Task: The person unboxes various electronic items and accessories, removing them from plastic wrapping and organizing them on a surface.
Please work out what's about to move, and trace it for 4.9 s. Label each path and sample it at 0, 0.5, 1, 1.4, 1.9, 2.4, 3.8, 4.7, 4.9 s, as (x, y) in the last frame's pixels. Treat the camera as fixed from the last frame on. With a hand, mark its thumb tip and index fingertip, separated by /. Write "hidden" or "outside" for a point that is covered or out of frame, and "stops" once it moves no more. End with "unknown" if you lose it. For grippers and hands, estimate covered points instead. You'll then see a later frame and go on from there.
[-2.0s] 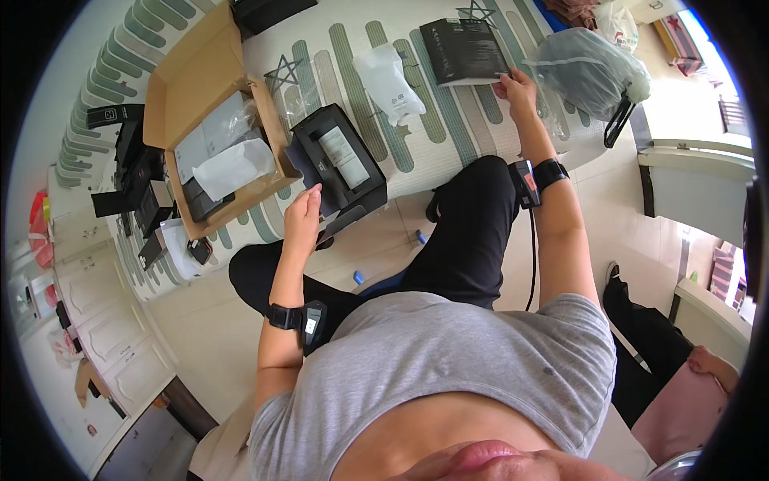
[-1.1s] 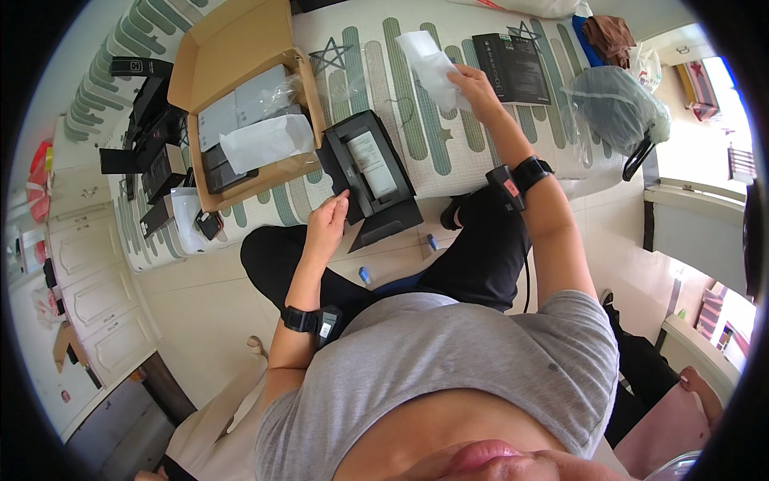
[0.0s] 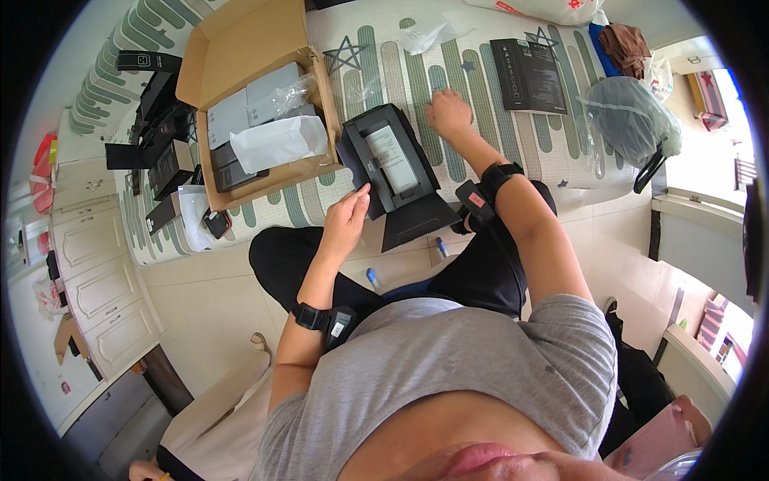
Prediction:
black product box with flap lid: (390, 164) (396, 147) stops
thin black twist tie: (428, 106) (514, 93) (334, 309) (305, 288) (321, 283) (332, 283) (338, 252) (332, 225) (335, 193)
left hand: (367, 198)/(369, 187) (364, 195)/(351, 160) (315, 287)/(300, 272) (309, 282)/(305, 278) (323, 266)/(326, 283) (343, 265)/(341, 254) (308, 242)/(332, 238) (321, 228)/(329, 233) (319, 203)/(324, 205)
right hand: (421, 113)/(439, 102) (515, 87)/(510, 91) (314, 273)/(317, 278) (316, 267)/(321, 272) (343, 268)/(345, 261) (352, 261)/(358, 273) (355, 236)/(356, 237) (356, 220)/(353, 207) (372, 217)/(372, 191)

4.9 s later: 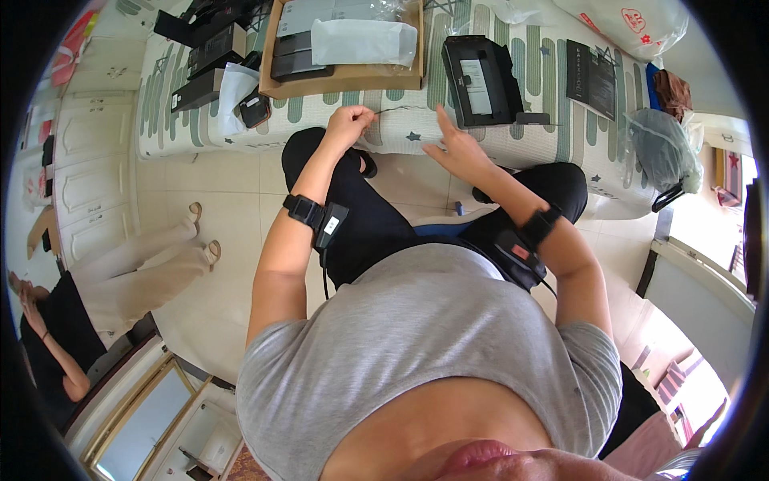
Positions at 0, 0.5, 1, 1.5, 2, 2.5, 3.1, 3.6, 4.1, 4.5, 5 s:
black product box with flap lid: (482, 82) (483, 83) (489, 93) (514, 92) (551, 67) (551, 72) (551, 72) (551, 72) (551, 72) (551, 72) (570, 63)
thin black twist tie: (396, 109) (361, 98) stops
clear plastic bag: hidden hidden (457, 29) (457, 29) (487, 62) (472, 133) (455, 138) (476, 125) (499, 114) (458, 119) (390, 119)
long clear plastic sleeve: hidden (629, 155) (629, 155) (629, 155) (629, 155) (629, 155) (629, 155) (625, 144) (670, 166) (434, 112) (386, 120)
left hand: (373, 117)/(376, 122) (346, 108)/(340, 101) (452, 114)/(445, 95) (457, 71)/(457, 51) (457, 82)/(458, 77) (438, 112)/(441, 115) (428, 143)/(431, 126) (428, 109)/(439, 116) (454, 144)/(464, 113) (419, 124)/(428, 118) (365, 118)/(368, 109)
right hand: (431, 140)/(436, 117) (507, 132)/(517, 98) (515, 161)/(502, 146) (523, 173)/(515, 144) (551, 127)/(550, 107) (487, 124)/(501, 105) (477, 136)/(477, 131) (614, 156)/(624, 151) (654, 195)/(660, 184) (436, 193)/(426, 174) (521, 82)/(533, 63)

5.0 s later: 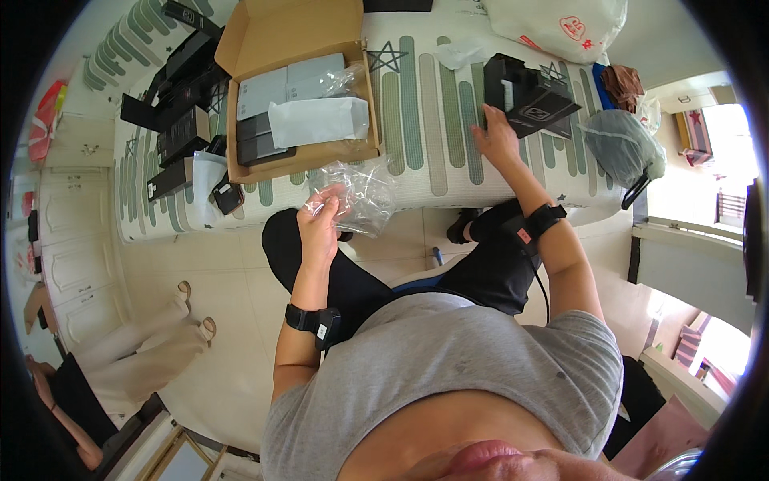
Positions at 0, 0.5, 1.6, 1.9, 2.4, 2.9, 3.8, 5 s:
white translucent pouch: (463, 53) (468, 53) (435, 79) stops
clear plastic bag: (359, 197) (350, 212) (294, 224) (349, 182) (437, 206) (445, 219) (420, 207) (432, 254)
long clear plastic sleeve: (356, 200) (346, 220) (292, 234) (347, 188) (435, 218) (446, 233) (418, 219) (433, 262)
left hand: (336, 197)/(338, 188) (327, 216)/(331, 211) (268, 239)/(268, 232) (321, 184)/(327, 174) (412, 191)/(419, 177) (436, 227)/(438, 205) (410, 206)/(407, 197) (420, 228)/(432, 221)
right hand: (477, 127)/(486, 105) (448, 77)/(453, 63) (448, 35)/(454, 35) (422, 92)/(429, 75) (453, 198)/(442, 193) (456, 197)/(446, 191) (464, 186)/(470, 164) (428, 240)/(420, 233)

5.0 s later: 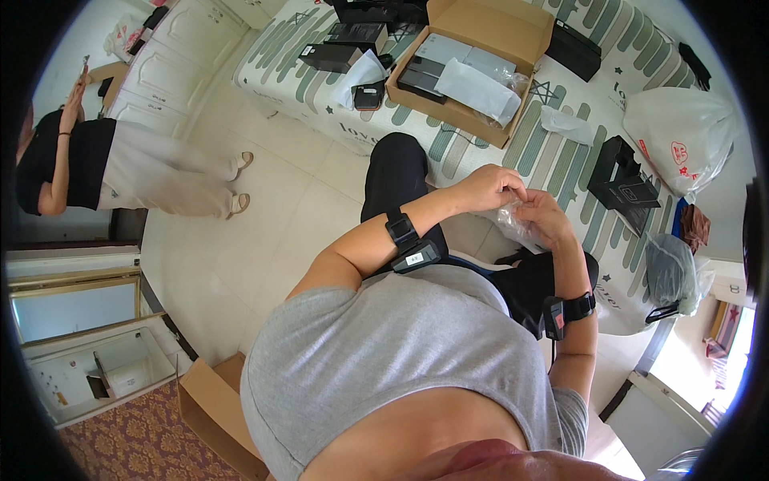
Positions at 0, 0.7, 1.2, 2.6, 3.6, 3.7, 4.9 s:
white translucent pouch: (566, 125) (566, 125) (566, 125) (519, 188) (539, 198) (542, 197) (539, 190)
clear plastic bag: (514, 219) (515, 190) (561, 231) (533, 234) (556, 220) (559, 215) hidden
long clear plastic sleeve: (514, 221) (515, 192) (560, 233) (532, 235) hidden hidden hidden
left hand: (513, 199)/(525, 199) (507, 179)/(516, 175) (539, 159)/(544, 135) (482, 148)/(486, 155) (521, 187)/(534, 180) (521, 185)/(534, 177) (535, 211)/(555, 195)
right hand: (514, 211)/(509, 205) (529, 187)/(519, 179) (569, 235)/(571, 233) (539, 244)/(539, 228) (561, 229)/(565, 216) (567, 229)/(571, 216) (542, 213)/(545, 203)

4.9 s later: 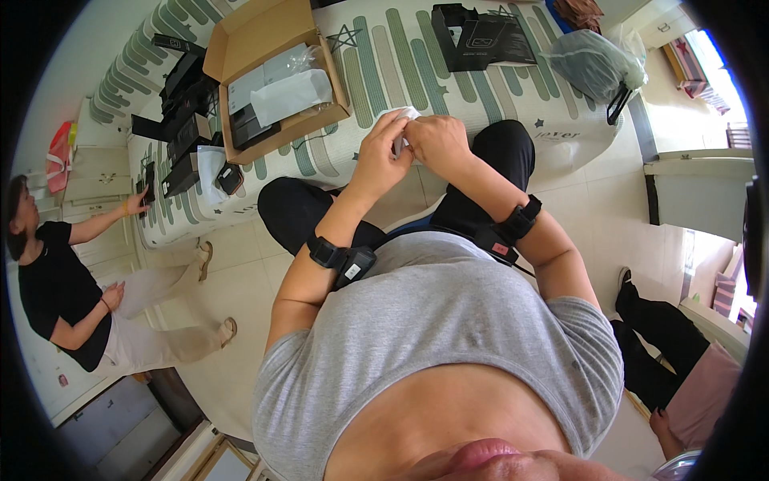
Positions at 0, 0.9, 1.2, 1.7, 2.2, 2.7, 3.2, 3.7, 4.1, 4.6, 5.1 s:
white translucent pouch: (400, 120) (380, 125) (387, 123) (366, 118) (397, 141) (404, 139) (404, 124) (399, 151) (408, 163) (500, 105) (532, 90)
clear plastic bag: hidden (409, 108) (425, 100) (440, 85) hidden hidden hidden hidden hidden hidden hidden
left hand: (402, 146)/(405, 117) (336, 128)/(350, 99) (352, 130)/(357, 104) (358, 131)/(363, 97) (390, 151)/(409, 123) (388, 149)/(411, 122) (392, 143)/(372, 92) (400, 154)/(402, 149) (410, 162)/(412, 153) (409, 134)/(410, 123) (354, 142)/(358, 138)
right hand: (416, 138)/(411, 127) (413, 127)/(405, 93) (425, 100)/(422, 96) (449, 83)/(444, 77) (408, 160)/(414, 147) (414, 176)/(413, 158) (415, 138)/(416, 126) (417, 147)/(418, 125) (422, 150)/(422, 134) (526, 98)/(530, 101) (537, 76)/(557, 67)

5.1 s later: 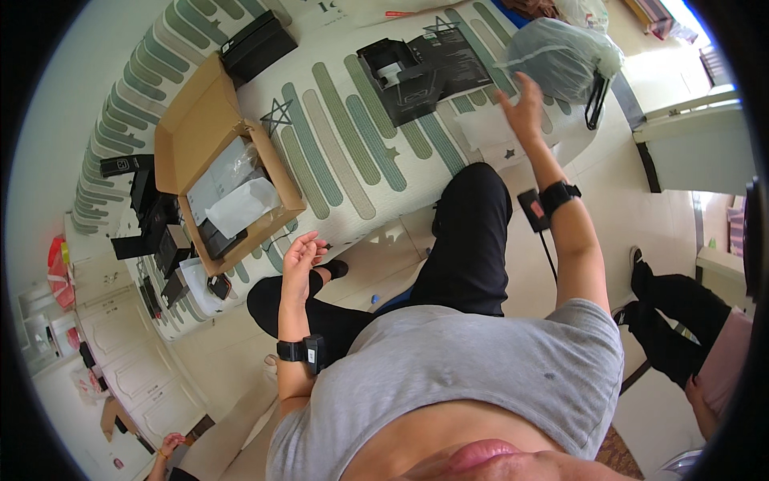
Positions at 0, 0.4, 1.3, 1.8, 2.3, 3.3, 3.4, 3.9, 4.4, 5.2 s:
white translucent pouch: (487, 126) (487, 126) (487, 126) (487, 126) (487, 126) (487, 126) (487, 126) (487, 126) (487, 126) (329, 249)
black product box with flap lid: (398, 79) (397, 79) (367, 108) (345, 101) (306, 102) stops
crumpled clear plastic wrap: (243, 161) (243, 161) (243, 161) (243, 161) (243, 163) (330, 169) (347, 172) (344, 194) (371, 201) (287, 251)
clear plastic wrapper: hidden hidden hidden hidden hidden (338, 158) (355, 163) (402, 153) hidden hidden
left hand: (313, 244)/(317, 235) (304, 251)/(309, 242) (303, 263)/(307, 251) (266, 291)/(270, 277) (260, 307)/(264, 291) (342, 199)/(346, 181) (356, 206)/(352, 178) (353, 201)/(334, 168) (358, 197)/(367, 189) (284, 271)/(284, 244)
right hand: (493, 97)/(514, 78) (391, 115)/(448, 86) (400, 119)/(411, 91) (347, 104)/(356, 91) (258, 165)/(257, 141) (345, 193)/(350, 190) (361, 181)/(364, 183) (430, 151)/(425, 156) (489, 116)/(513, 107) (340, 237)/(337, 230)

